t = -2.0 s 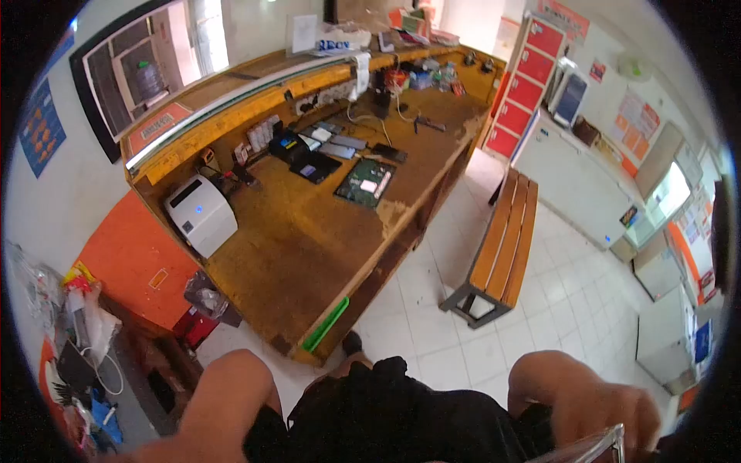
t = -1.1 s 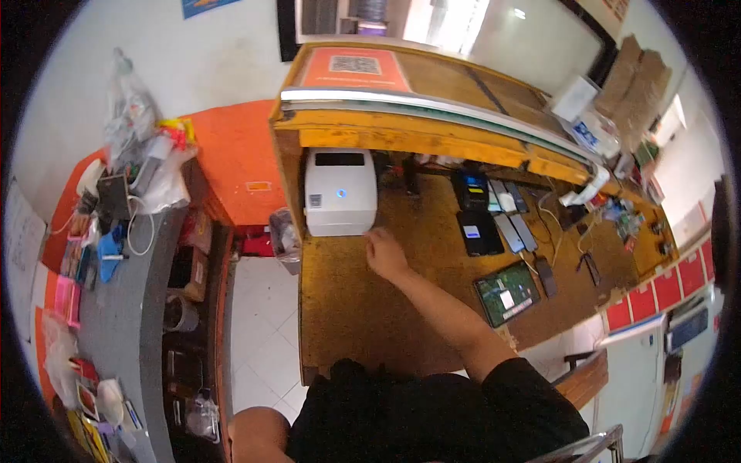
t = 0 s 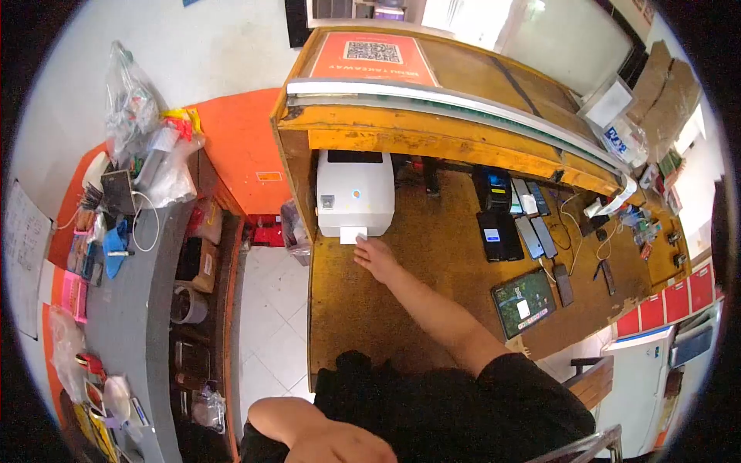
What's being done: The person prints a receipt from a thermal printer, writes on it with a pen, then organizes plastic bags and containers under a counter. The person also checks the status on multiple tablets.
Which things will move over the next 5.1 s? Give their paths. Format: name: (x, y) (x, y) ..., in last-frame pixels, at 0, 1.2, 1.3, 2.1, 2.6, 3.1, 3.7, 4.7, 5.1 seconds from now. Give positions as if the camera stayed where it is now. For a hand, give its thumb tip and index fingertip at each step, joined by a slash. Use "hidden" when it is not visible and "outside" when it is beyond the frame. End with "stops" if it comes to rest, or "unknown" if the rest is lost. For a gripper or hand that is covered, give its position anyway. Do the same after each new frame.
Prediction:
white sticker label: (352, 235) (417, 339) (430, 337) (471, 315) (453, 299) (445, 308) stops
blue pen: (596, 271) (596, 271) (596, 271) (596, 269) (501, 307) (469, 293) stops
left hand: outside (417, 348)/(412, 341) (429, 346)/(424, 338) (474, 327)/(473, 316) (449, 308)/(449, 300) (440, 306)/(437, 297) (433, 302)/(432, 297) (433, 305)/(431, 296) (434, 306)/(429, 290)
right hand: (357, 240)/(357, 241) (429, 335)/(431, 324) (472, 327)/(471, 320) (592, 273)/(592, 279) (475, 306)/(480, 304) (442, 297)/(452, 298) (442, 294)/(453, 296) (442, 291)/(450, 296) (446, 287)/(455, 294)

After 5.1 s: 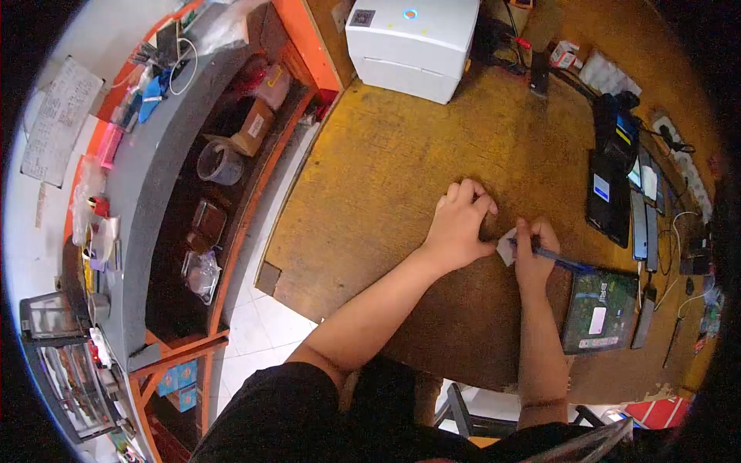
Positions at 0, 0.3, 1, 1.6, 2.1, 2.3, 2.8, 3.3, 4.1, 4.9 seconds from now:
blue pen: (552, 256) (551, 250) (552, 249) (568, 244) (580, 242) (582, 242) (584, 242) (585, 244) (584, 248) (580, 249)
right hand: (519, 223)/(528, 241) (511, 223)/(524, 242) (511, 224)/(525, 243) (513, 230)/(524, 241) (505, 236)/(520, 242) (505, 235)/(520, 242) (505, 236)/(521, 243) (508, 234)/(521, 240) (512, 227)/(527, 240) (515, 226)/(529, 239)

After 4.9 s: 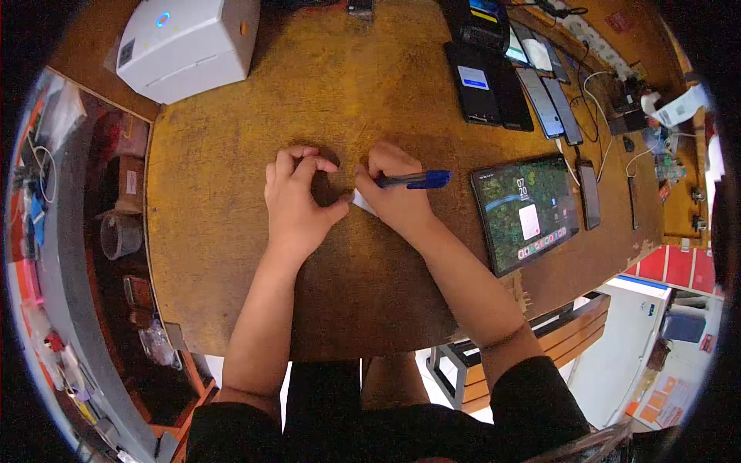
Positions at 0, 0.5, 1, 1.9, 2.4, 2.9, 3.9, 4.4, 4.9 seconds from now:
white sticker label: (362, 200) (362, 200) (375, 188) (387, 215) hidden hidden hidden hidden hidden
blue pen: (411, 179) (409, 186) (463, 164) (430, 209) hidden hidden hidden hidden (645, 286)
left hand: (338, 199)/(329, 171) (337, 200)/(329, 171) (337, 197)/(328, 170) (320, 170)/(316, 160) unknown
right hand: (361, 169)/(384, 176) (362, 174)/(378, 175) (404, 147)/(412, 157) (397, 203)/(421, 183) unknown

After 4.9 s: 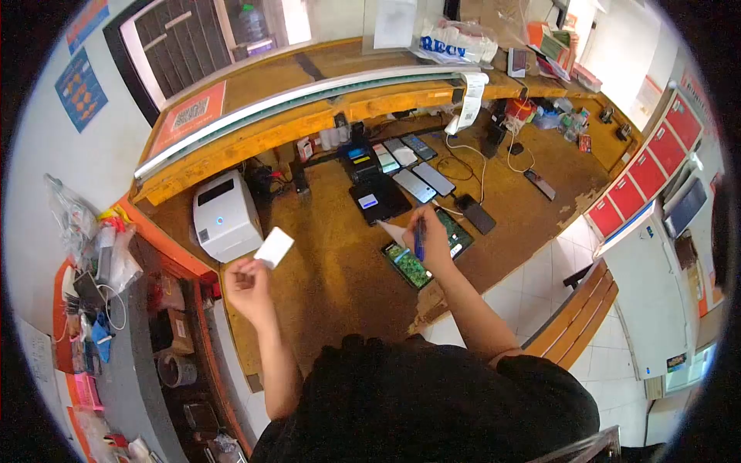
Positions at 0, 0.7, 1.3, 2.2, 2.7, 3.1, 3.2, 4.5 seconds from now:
white sticker label: (274, 247) (366, 182) (382, 133) (384, 108) stops
label backing paper: (394, 231) (361, 234) (338, 236) stops
blue pen: (419, 240) (407, 201) (409, 138) (409, 119) (405, 114) (396, 117) (396, 117) (501, 218)
left hand: (258, 263)/(248, 260) (383, 204)/(380, 197) (375, 145)/(366, 141) (376, 121)/(367, 117) (367, 181)/(363, 178) (350, 269)/(347, 269) (350, 270)/(347, 270) (384, 312)/(364, 295)
right hand: (402, 233)/(409, 224) (386, 199)/(397, 183) (394, 127)/(405, 120) (394, 104)/(406, 101) (389, 104)/(409, 96) (379, 108)/(402, 96) (379, 109)/(403, 97) (435, 175)/(425, 162)

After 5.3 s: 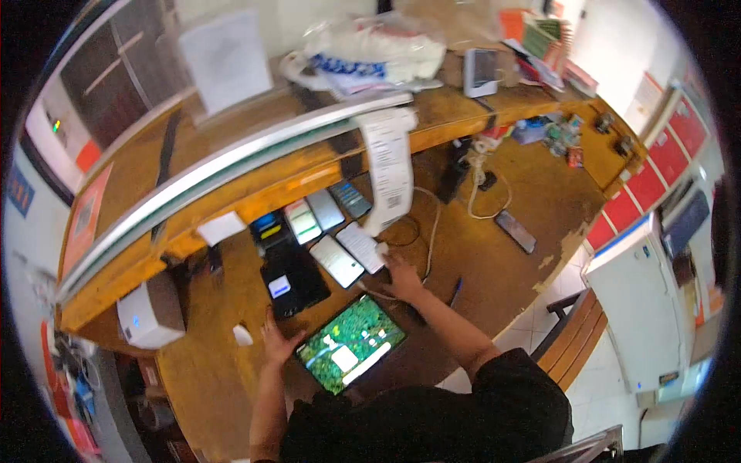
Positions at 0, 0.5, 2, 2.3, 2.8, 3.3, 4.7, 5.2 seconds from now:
white folded tissue: (381, 249) (382, 257) (405, 326) (404, 312) (414, 306) stops
left hand: (301, 335)/(272, 311) (311, 316)/(287, 286) (326, 408)/(302, 398) (315, 440)/(296, 432) outside outside (240, 396)/(221, 398) (240, 396)/(220, 397)
right hand: (381, 285)/(384, 254) (386, 286)/(389, 258) (412, 344)/(412, 329) (412, 354)/(413, 337) outside outside/(410, 460) (290, 318)/(291, 300) (302, 334)/(302, 314)

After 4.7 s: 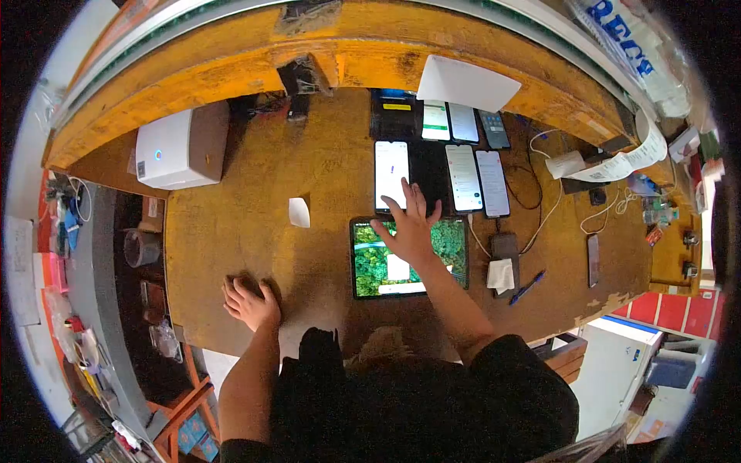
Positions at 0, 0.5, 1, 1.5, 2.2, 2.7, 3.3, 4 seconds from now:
green lid with yellow handle: (285, 315) (285, 315) (285, 315) (285, 315) (285, 315) (286, 279) (288, 286) (292, 294)
left hand: (260, 285)/(234, 279) (259, 284)/(234, 278) (263, 289)/(236, 281) (268, 354)/(253, 346) (279, 345)/(262, 359) (314, 325)/(309, 319) (304, 321)/(296, 315) (307, 320)/(301, 316)
right hand: (377, 222)/(388, 199) (384, 250)/(398, 226) (361, 376)/(364, 356) (377, 353)/(376, 350) (367, 348)/(373, 362) (320, 282)/(327, 276) (326, 286)/(332, 275) (329, 292)/(331, 284)

